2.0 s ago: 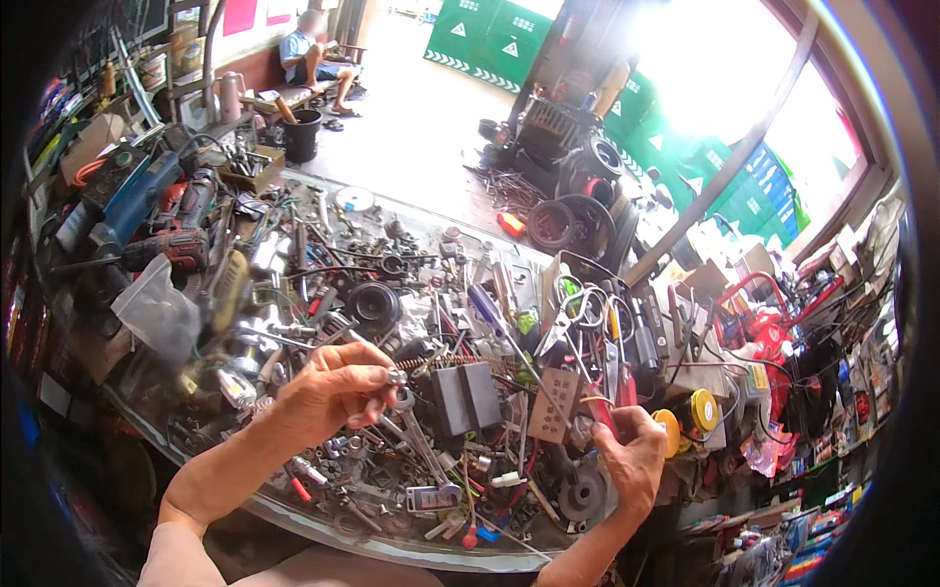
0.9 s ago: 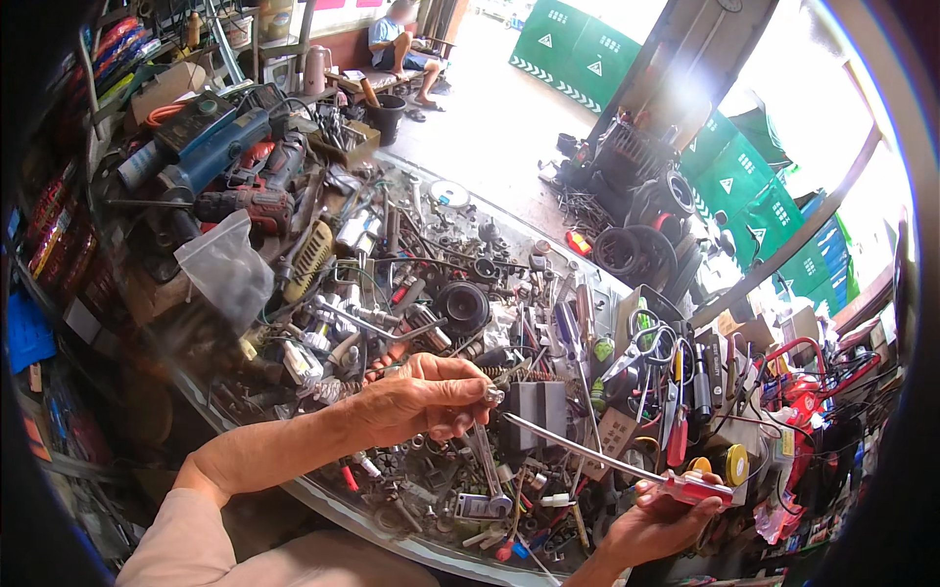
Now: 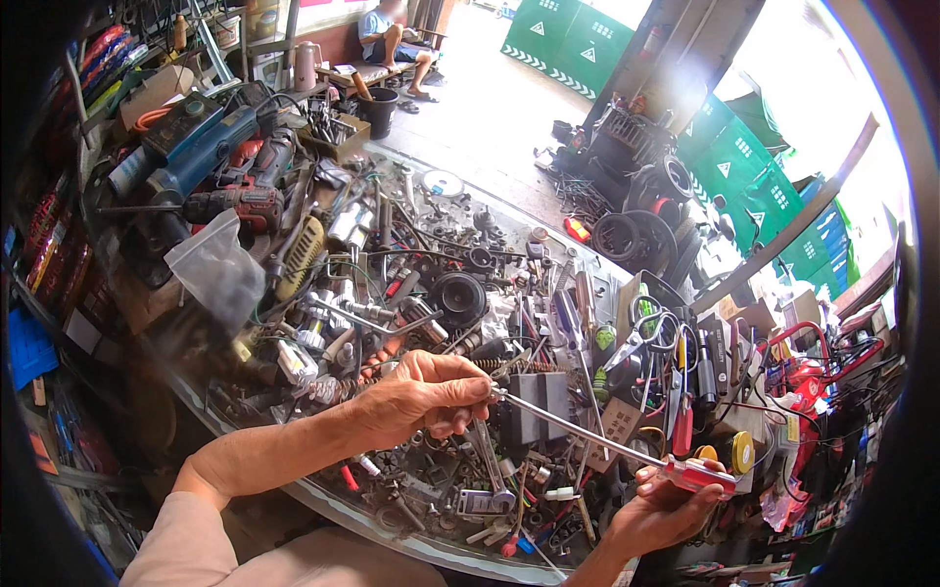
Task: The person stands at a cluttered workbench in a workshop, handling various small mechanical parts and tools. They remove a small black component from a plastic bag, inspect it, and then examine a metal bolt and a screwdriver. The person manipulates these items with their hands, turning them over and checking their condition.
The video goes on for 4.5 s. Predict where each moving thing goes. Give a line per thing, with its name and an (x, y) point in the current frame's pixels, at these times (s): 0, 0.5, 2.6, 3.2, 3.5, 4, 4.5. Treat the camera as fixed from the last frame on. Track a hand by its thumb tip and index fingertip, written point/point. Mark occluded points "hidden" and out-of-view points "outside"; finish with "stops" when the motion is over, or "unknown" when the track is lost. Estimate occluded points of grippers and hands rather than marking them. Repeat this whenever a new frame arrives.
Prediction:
long red-handled screwdriver: (617, 446) (614, 446) (591, 430) (590, 427) stops
small silver bolt fitting: (495, 393) (490, 383) (486, 381) (481, 375) stops
left hand: (479, 382)/(489, 393) (474, 370)/(484, 387) (482, 392)/(488, 374) (473, 378)/(480, 368) (464, 365)/(479, 370) (465, 368)/(481, 364) (462, 365)/(475, 363)
right hand: (723, 491)/(718, 450) (717, 495)/(713, 450) (687, 436)/(669, 438) (684, 439)/(676, 436) (674, 444)/(678, 436) stops

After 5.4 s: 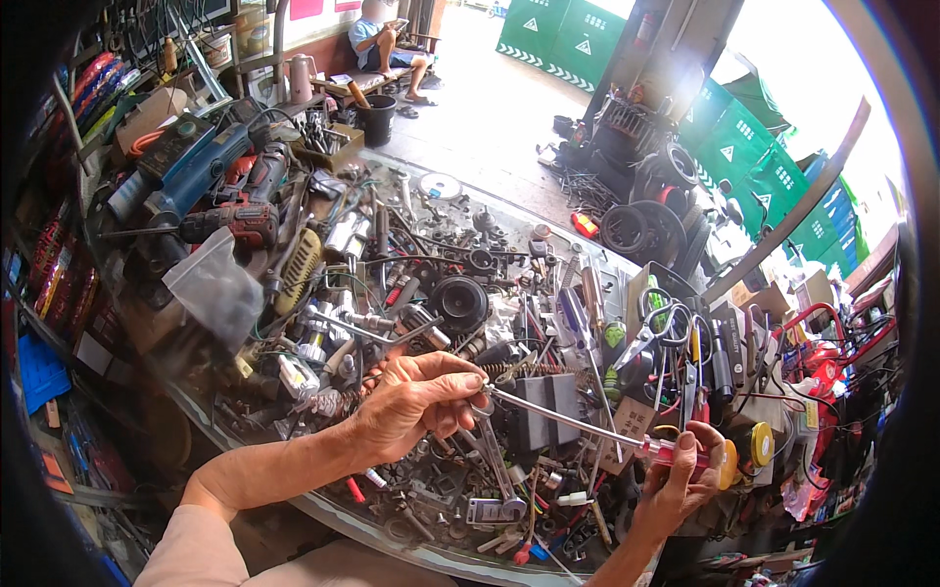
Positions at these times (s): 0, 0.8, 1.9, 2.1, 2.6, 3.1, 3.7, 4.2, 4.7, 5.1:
left hand: (469, 377)/(479, 377) (462, 374)/(475, 368) (467, 370)/(478, 372) (472, 370)/(482, 369) (476, 383)/(485, 380) (469, 369)/(480, 368) (464, 376)/(479, 372) (464, 382)/(484, 371) (485, 399)/(492, 390) (493, 402)/(493, 393)
right hand: (690, 436)/(687, 433) (678, 451)/(687, 434) (664, 442)/(678, 417) (658, 434)/(671, 420) (671, 441)/(680, 437) (679, 429)/(684, 420) (678, 433)/(679, 433) (681, 426)/(681, 424) (693, 423)/(686, 424) (691, 424)/(687, 422)

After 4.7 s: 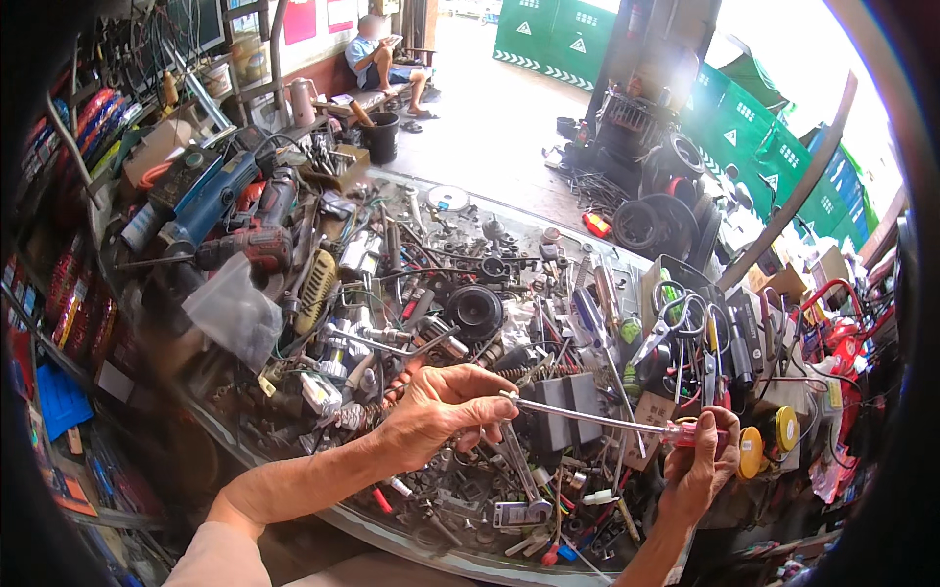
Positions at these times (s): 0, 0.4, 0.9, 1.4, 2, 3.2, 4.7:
long red-handled screwdriver: (620, 424) (622, 421) (621, 427) (616, 424) (619, 426) (661, 375) (661, 375)
small silver bolt fitting: (511, 398) (512, 397) (508, 402) (499, 391) (496, 389) (541, 468) (523, 479)
left hand: (504, 404)/(512, 395) (513, 406)/(512, 397) (505, 398)/(506, 401) (489, 377)/(496, 403) (483, 372)/(491, 402) (524, 475)/(540, 459) (503, 488)/(526, 463)
right hand: (714, 413)/(707, 415) (712, 414)/(708, 413) (719, 412)/(706, 421) (712, 427)/(703, 422) (725, 435)/(718, 417) (551, 478)/(567, 458) (529, 486)/(535, 477)

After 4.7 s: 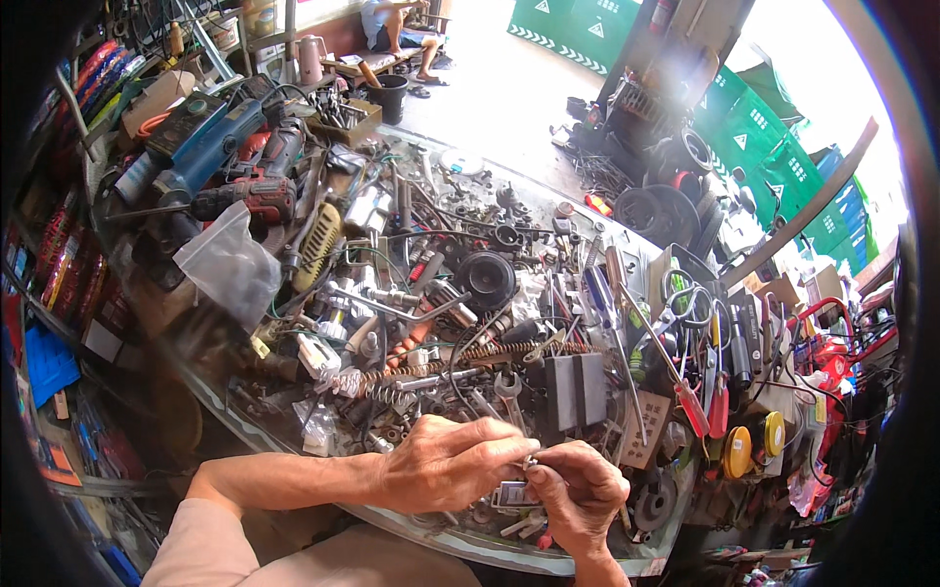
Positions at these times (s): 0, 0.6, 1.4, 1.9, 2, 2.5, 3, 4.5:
long red-handled screwdriver: (665, 361) (665, 361) (665, 361) (676, 363) (676, 361) (719, 368) (613, 417) (598, 414)
small silver bolt fitting: (529, 459) (528, 456) (532, 462) (529, 440) (525, 429) (489, 374) (476, 351) (478, 354)
left hand: (508, 468)/(537, 444) (514, 465)/(528, 438) (520, 471)/(533, 446) (514, 442)/(531, 430) (511, 432)/(529, 420) (473, 373)/(489, 360) (450, 329)/(478, 337) (462, 339)/(478, 342)
right hand: (532, 466)/(539, 457) (530, 465)/(537, 456) (536, 467)/(543, 459) (706, 408)/(724, 398) (698, 413)/(714, 401) (722, 417)/(731, 398) (701, 459)/(692, 437) (690, 444)/(694, 418)

